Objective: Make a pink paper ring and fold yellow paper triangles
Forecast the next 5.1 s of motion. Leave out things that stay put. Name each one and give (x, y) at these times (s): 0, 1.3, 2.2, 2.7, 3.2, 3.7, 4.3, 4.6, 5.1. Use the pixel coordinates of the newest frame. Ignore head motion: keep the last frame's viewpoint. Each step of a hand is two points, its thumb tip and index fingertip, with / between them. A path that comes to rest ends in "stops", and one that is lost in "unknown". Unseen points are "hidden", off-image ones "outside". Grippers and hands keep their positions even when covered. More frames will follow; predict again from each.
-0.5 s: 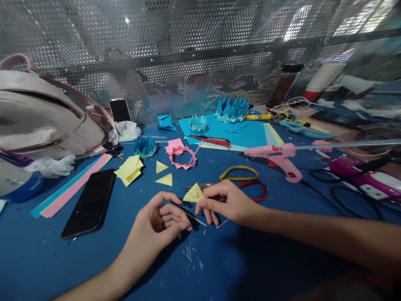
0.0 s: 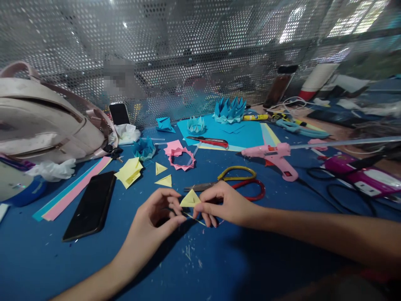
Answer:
folded yellow paper triangle: (190, 199) (180, 203) (162, 173) stops
yellow paper square: (130, 171) (130, 171) (133, 168) (141, 173) (193, 227) (188, 232) (181, 231) (181, 228) (184, 232)
left hand: (188, 216)/(181, 203) (181, 192)/(171, 216) (134, 167)/(129, 164) (146, 180)/(142, 167) (187, 222)/(187, 222) (182, 219)/(186, 197) (169, 236)/(180, 236) (167, 232)/(176, 235) (176, 229)/(171, 228)
right hand: (191, 210)/(196, 220) (194, 215)/(200, 225) (195, 210)/(199, 224) (195, 203)/(195, 213) (193, 219)/(205, 219) (193, 217)/(198, 220) (198, 233)/(186, 236) (198, 237)/(187, 236) (198, 242)/(187, 240)

